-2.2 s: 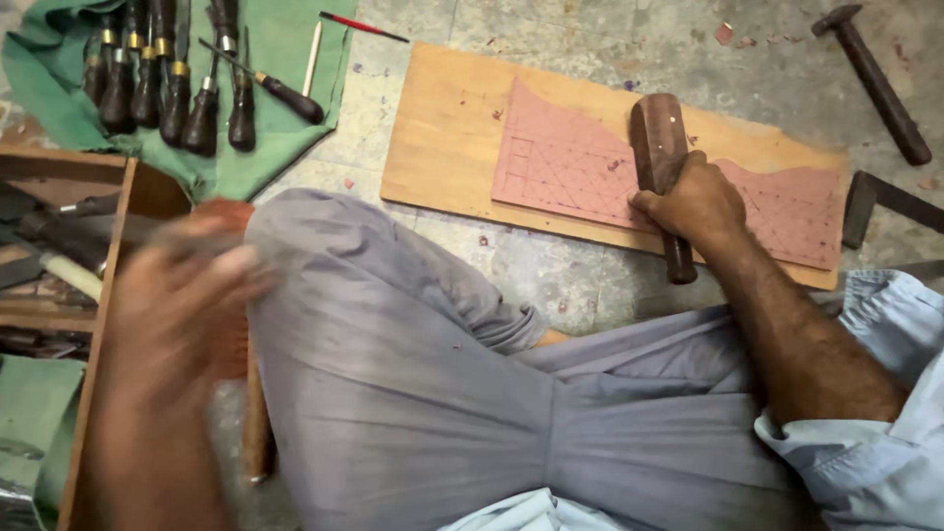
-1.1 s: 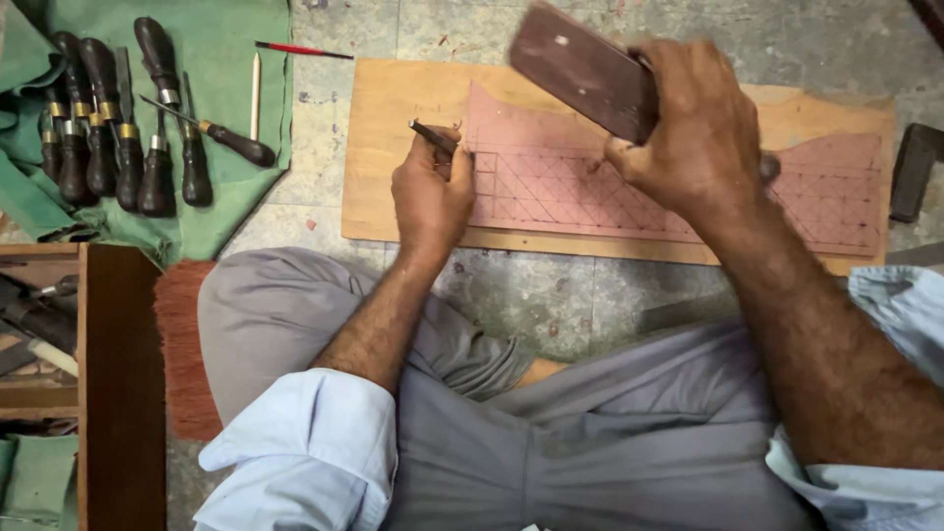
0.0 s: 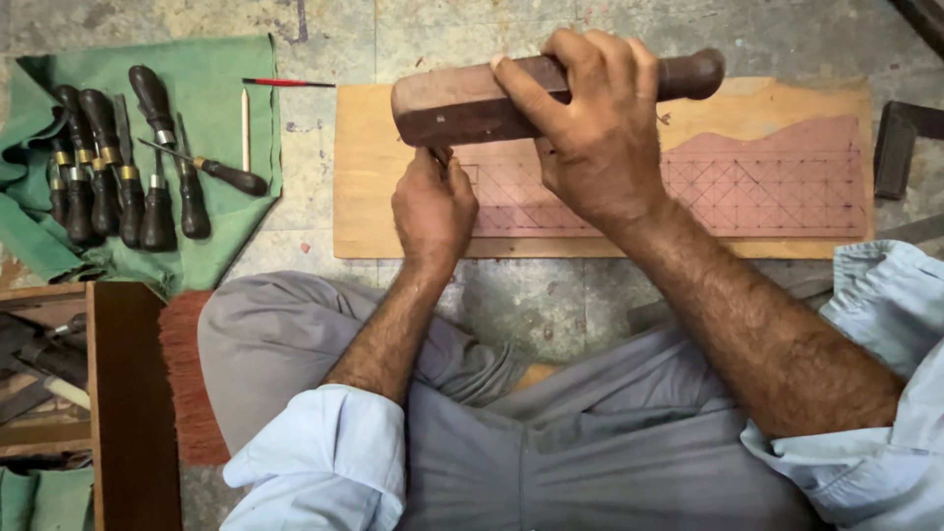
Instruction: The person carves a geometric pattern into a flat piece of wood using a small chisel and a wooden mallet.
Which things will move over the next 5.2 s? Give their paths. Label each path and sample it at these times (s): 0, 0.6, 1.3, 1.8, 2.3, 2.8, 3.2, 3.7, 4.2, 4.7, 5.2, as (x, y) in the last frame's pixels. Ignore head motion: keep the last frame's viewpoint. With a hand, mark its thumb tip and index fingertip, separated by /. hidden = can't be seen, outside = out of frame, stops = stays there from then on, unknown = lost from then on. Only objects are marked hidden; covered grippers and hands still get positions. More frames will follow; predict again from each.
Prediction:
dark wooden mallet: (531, 94) (596, 88) (617, 108) (647, 154) (624, 161) (622, 165) (619, 181) (610, 172) (615, 166) (596, 176) (604, 176)
small flat metal chisel: (444, 156) (401, 132) (438, 105) (430, 90) (517, 147) (527, 168) (529, 171) (528, 174) (529, 177) stops
left hand: (454, 162)/(446, 155) (429, 140)/(416, 128) (443, 128)/(449, 111) (440, 118)/(437, 77) (486, 157)/(517, 151) (496, 175)/(517, 177) (497, 181)/(515, 182) (500, 183)/(516, 183) stops
right hand: (537, 124)/(509, 70) (572, 137)/(611, 65) (592, 151)/(631, 95) (610, 197)/(665, 157) (590, 197)/(633, 161) (590, 201)/(632, 166) (581, 210)/(626, 175) (572, 200)/(618, 165) (573, 195)/(628, 151) (563, 205)/(609, 147) (567, 208)/(611, 157)

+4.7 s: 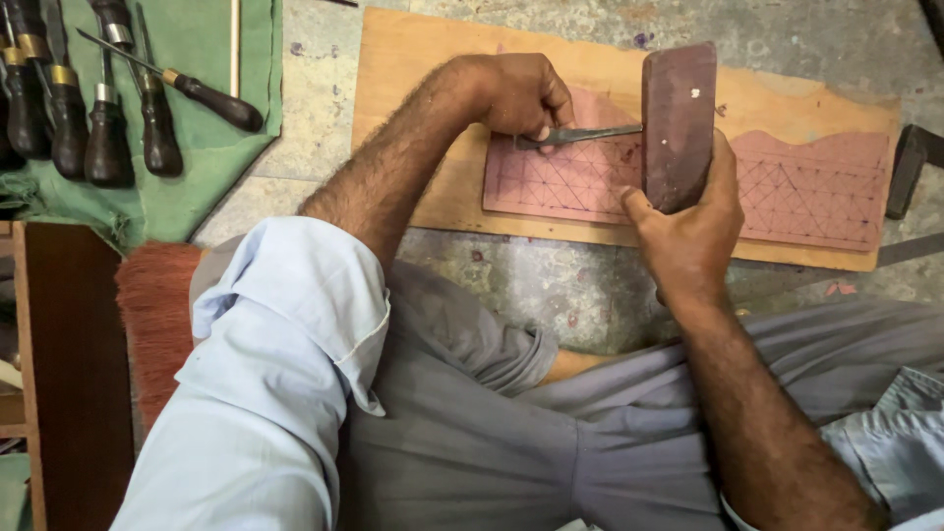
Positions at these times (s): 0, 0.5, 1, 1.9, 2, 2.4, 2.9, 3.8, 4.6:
small flat metal chisel: (581, 136) (581, 136) (580, 135) (578, 137) (580, 134) (577, 137) (576, 136) (575, 134) (540, 56)
left hand: (543, 138)/(560, 142) (542, 139)/(565, 136) (541, 138)/(565, 132) (541, 141)/(563, 133) (542, 141)/(563, 133) (541, 139)/(561, 133) (540, 139)/(559, 133) (536, 139)/(557, 133) (507, 84)/(525, 72)
right hand: (626, 185)/(703, 127) (627, 188)/(695, 138) (626, 186)/(698, 143) (627, 184)/(695, 135) (627, 186)/(699, 134) (631, 184)/(707, 133) (626, 187)/(699, 131) (627, 188)/(697, 131) (621, 189)/(686, 137)

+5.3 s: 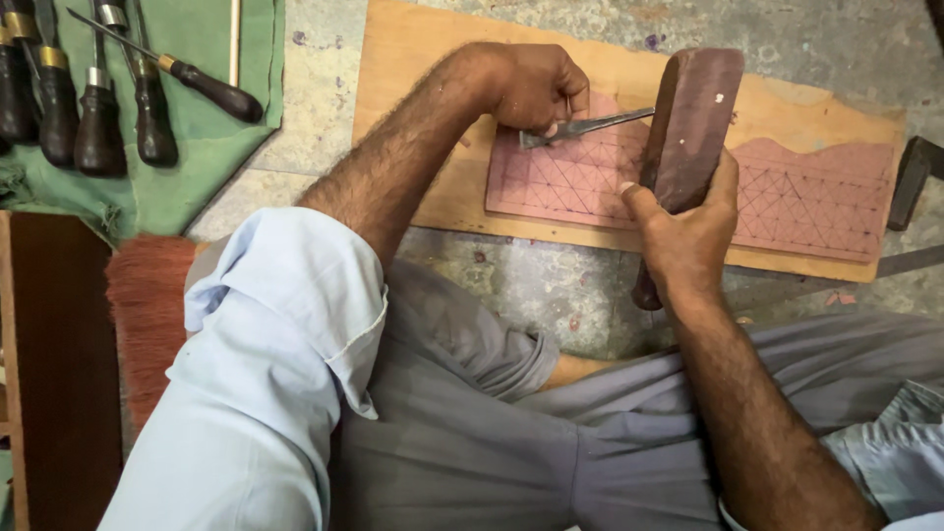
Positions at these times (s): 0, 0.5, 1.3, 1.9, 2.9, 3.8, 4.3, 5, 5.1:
left hand: (551, 129)/(569, 133) (545, 146)/(566, 143) (540, 141)/(559, 144) (539, 140)/(559, 141) (534, 144)/(554, 143) (539, 134)/(566, 136) (540, 143)/(564, 142) stops
right hand: (630, 188)/(689, 142) (632, 184)/(702, 141) (627, 192)/(703, 137) (629, 188)/(705, 149) (624, 193)/(704, 144) (630, 183)/(706, 140) (629, 182)/(721, 135) stops

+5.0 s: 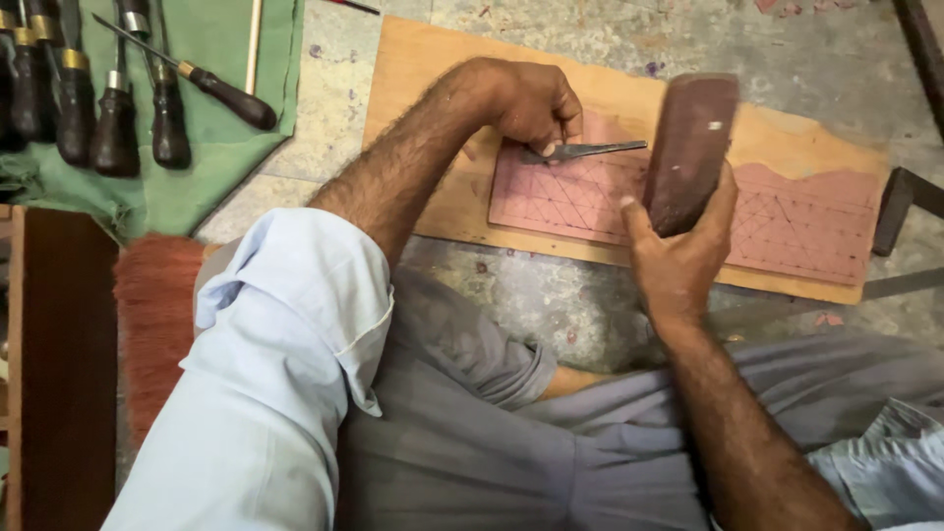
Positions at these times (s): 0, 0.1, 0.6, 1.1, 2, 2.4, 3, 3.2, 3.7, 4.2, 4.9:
dark wooden mallet: (683, 180) (702, 175) (692, 175) (677, 179) (688, 177) (678, 181) (691, 180) (675, 188) (689, 176) (689, 175) (702, 172)
small flat metal chisel: (584, 150) (586, 149) (583, 146) (582, 149) (586, 149) (583, 153) (579, 154) (577, 155) (570, 112) (589, 139) (585, 149)
left hand: (545, 155)/(567, 155) (545, 154)/(568, 155) (545, 155)/(566, 152) (542, 153)/(562, 153) (545, 155)/(567, 156) (547, 160)/(568, 158) (544, 159)/(564, 158) (543, 157)/(561, 156) (539, 122)/(559, 115) (550, 145)/(571, 147) (549, 155)/(567, 155)

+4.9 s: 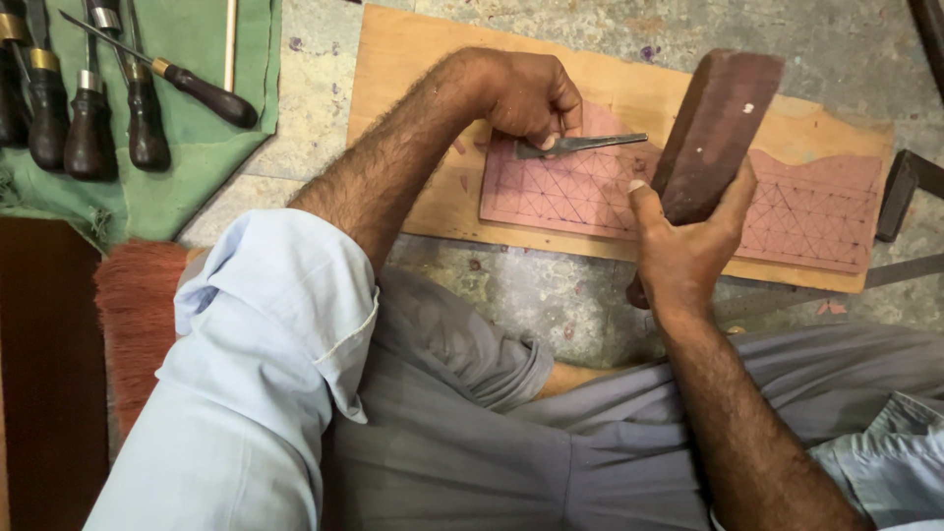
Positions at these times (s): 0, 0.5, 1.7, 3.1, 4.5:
dark wooden mallet: (701, 165) (681, 169) (707, 167) (675, 173) (702, 165)

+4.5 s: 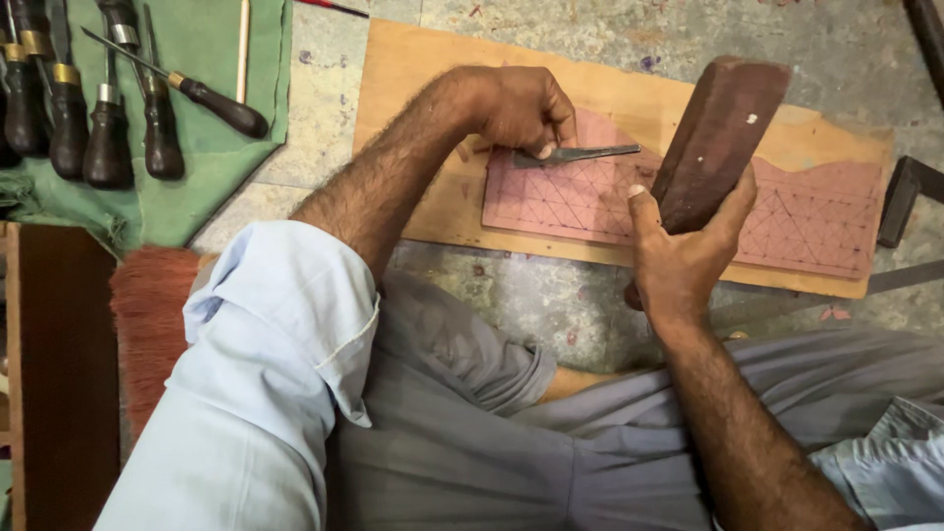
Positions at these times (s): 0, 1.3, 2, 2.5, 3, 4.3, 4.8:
dark wooden mallet: (704, 171) (673, 176) (702, 172) (674, 180) (663, 186) (675, 183) (691, 175)
right hand: (637, 192)/(733, 155) (623, 202)/(719, 152) (632, 191)/(735, 152) (624, 203)/(719, 154) (616, 208)/(708, 156) (620, 205)/(701, 154) (628, 198)/(719, 155)

